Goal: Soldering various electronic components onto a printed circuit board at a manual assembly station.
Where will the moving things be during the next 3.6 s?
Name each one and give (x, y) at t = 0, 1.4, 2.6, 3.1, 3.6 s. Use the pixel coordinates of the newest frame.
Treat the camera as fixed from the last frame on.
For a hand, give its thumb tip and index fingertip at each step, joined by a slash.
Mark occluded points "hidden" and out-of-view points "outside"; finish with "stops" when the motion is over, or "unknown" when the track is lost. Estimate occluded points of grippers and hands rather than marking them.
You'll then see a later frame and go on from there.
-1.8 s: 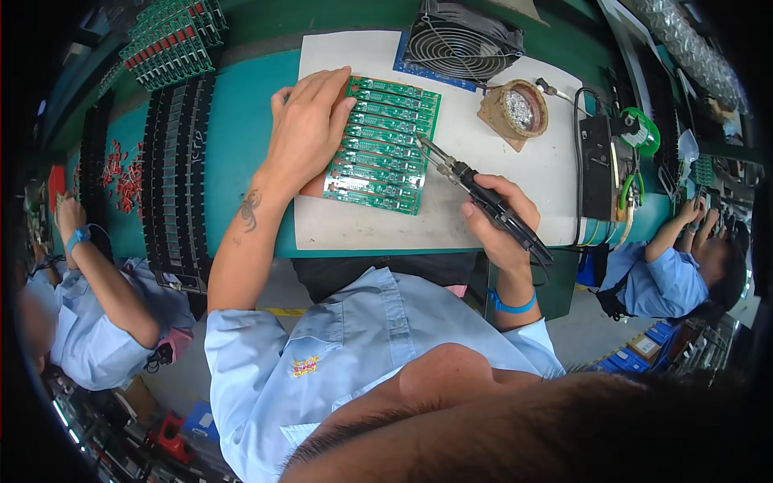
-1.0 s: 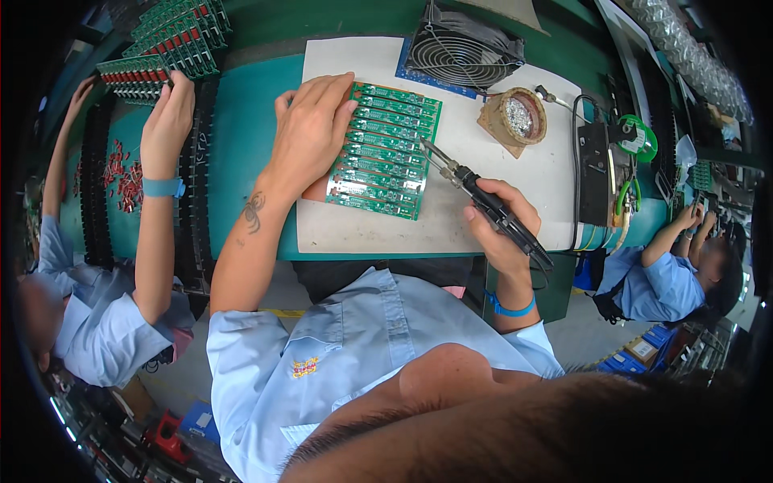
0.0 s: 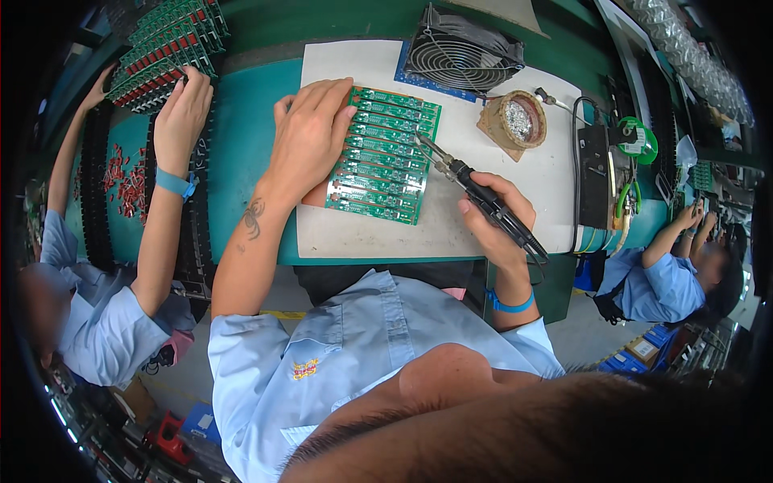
black soldering iron: (486, 199) (533, 207) (541, 179) (540, 181) (539, 188)
left hand: (349, 110)/(351, 85) (353, 110)/(355, 86) (209, 188)/(183, 172) (206, 200)/(181, 181) (349, 119)/(350, 84)
right hand: (463, 208)/(473, 179) (502, 197)/(524, 172) (522, 180)/(543, 160) stops

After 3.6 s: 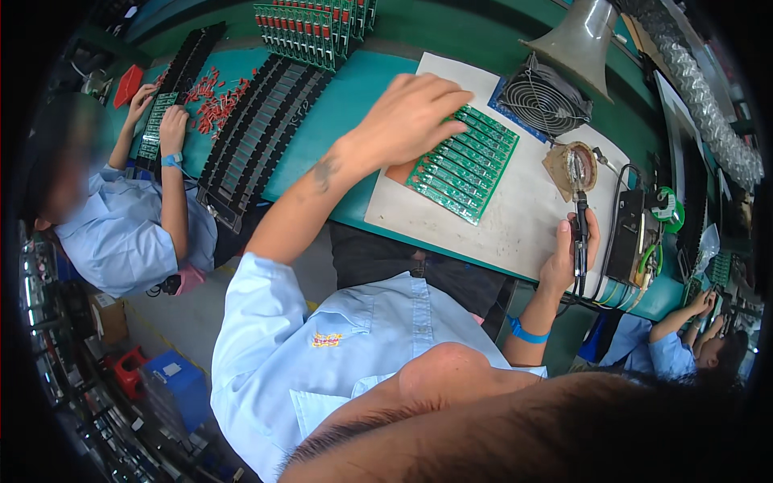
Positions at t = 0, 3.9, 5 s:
black soldering iron: (580, 229) (547, 209) (580, 237)
green circuit board panel: (463, 163) (460, 171) (430, 65)
left hand: (447, 121)/(457, 93) (450, 120)/(456, 108) (393, 17)/(390, 29)
right hand: (562, 222)/(584, 210) (521, 214)/(534, 190) (555, 223)/(577, 208)

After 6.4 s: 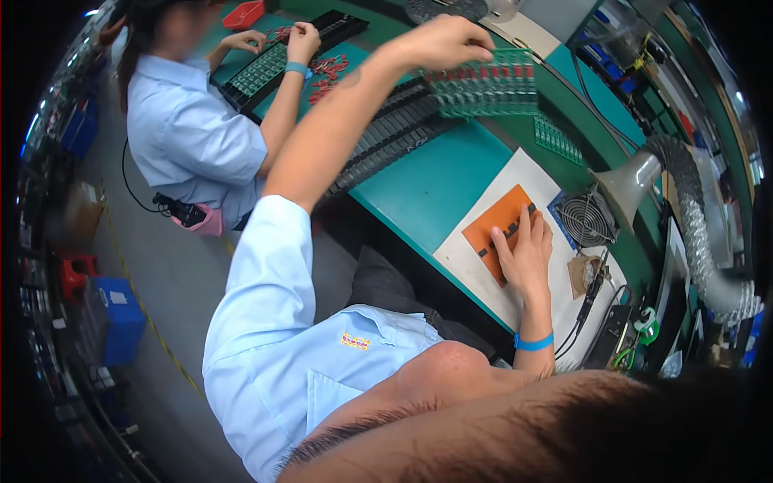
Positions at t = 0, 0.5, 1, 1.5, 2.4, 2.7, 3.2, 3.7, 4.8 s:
green circuit board panel: (483, 85) (507, 165) (504, 163) (507, 170) (507, 186) (504, 231) (506, 236) (520, 237) (538, 231)
orange and metal backing plate: (502, 232) (481, 241) (483, 243) (484, 256) (586, 281) (543, 253) (537, 248) (547, 247) (564, 272)
left hand: (482, 59)/(482, 56) (490, 148)/(491, 147) (483, 149)/(486, 148) (485, 153)/(490, 154) (484, 168)/(486, 164) (491, 214)/(496, 209) (502, 228)/(507, 220) (518, 228)/(521, 220) (539, 254)/(532, 237)
right hand: (498, 232)/(522, 211) (462, 257)/(491, 223) (443, 271)/(481, 234) (483, 271)/(516, 241) (588, 317)/(602, 304) (547, 267)/(567, 253) (536, 260)/(557, 246) (547, 259)/(565, 244) (551, 286)/(567, 281)

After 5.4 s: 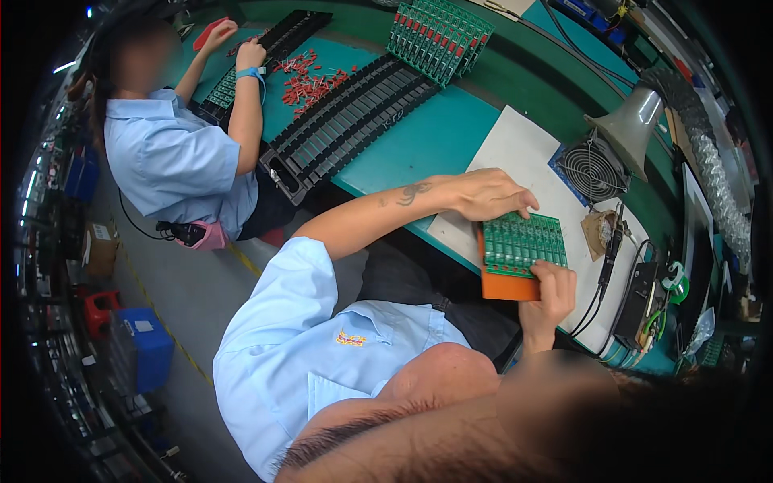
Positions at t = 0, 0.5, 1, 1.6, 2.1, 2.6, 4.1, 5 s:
black soldering iron: (610, 256) (610, 256) (610, 256) (610, 256) (621, 252) (615, 290) (584, 289) (597, 292)
green circuit board panel: (524, 244) (515, 248) (525, 218) (523, 222) (524, 218) (527, 218) (518, 217) (517, 216)
orange and metal backing plate: (512, 278) (493, 279) (493, 240) (503, 253) stops
left hand: (535, 198)/(530, 212) (526, 222)/(526, 215) (539, 223)/(543, 198) (519, 226)/(543, 202) (517, 223)/(540, 197) (535, 230)/(557, 204) (540, 236)/(556, 219) (542, 234)/(557, 217)
right hand: (524, 277)/(533, 269) (493, 297)/(510, 280) (494, 256)/(513, 241) (567, 276)/(578, 260) (614, 281)/(614, 265) (596, 300)/(614, 294) (552, 300)/(570, 290) (569, 302)/(593, 293)

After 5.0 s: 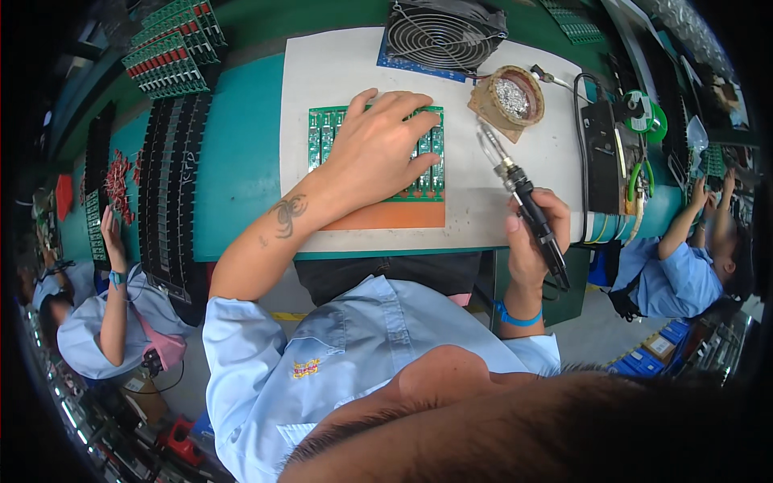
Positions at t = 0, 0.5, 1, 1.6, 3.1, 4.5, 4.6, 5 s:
black soldering iron: (529, 208) (498, 215) (494, 209) (502, 221) (482, 214) (472, 217) (465, 214) (456, 205)
right hand: (503, 219)/(532, 191) (475, 227)/(492, 201) (473, 223)/(488, 196) (477, 231)/(495, 202) (466, 226)/(482, 198) (457, 226)/(474, 195) (454, 225)/(471, 195) (445, 215)/(458, 188)

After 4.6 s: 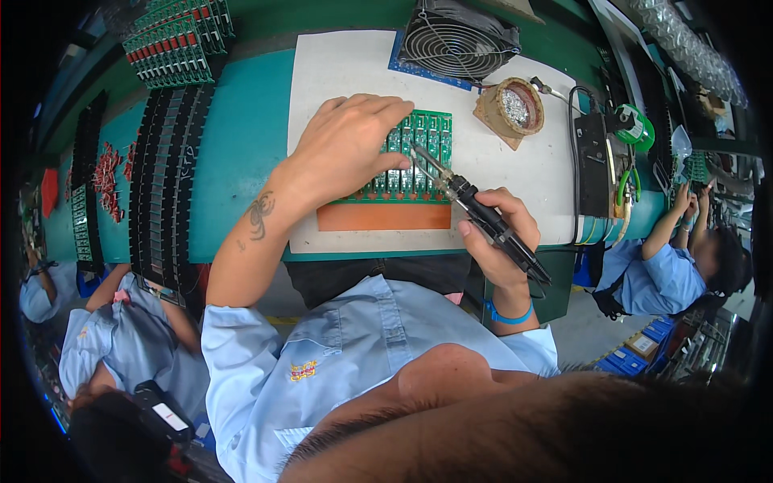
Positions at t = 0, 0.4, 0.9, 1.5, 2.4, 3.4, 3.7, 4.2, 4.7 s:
black soldering iron: (483, 215) (474, 209) (474, 208) (481, 221) (533, 173) (542, 132) (540, 124) (584, 71) hidden
left hand: (392, 155)/(402, 115) (387, 156)/(394, 118) (383, 159)/(393, 117) (387, 156)/(395, 111) (335, 316)/(339, 320) (363, 302)/(372, 299) (359, 302)/(369, 296) (357, 302)/(366, 301) (357, 303)/(368, 308)
right hand: (460, 226)/(477, 198) (450, 217)/(464, 191) (450, 217)/(461, 190) (454, 233)/(471, 205) (536, 180)/(534, 153) (569, 140)/(540, 138) (570, 129)/(537, 128) (609, 78)/(590, 79) (605, 34)/(586, 40)

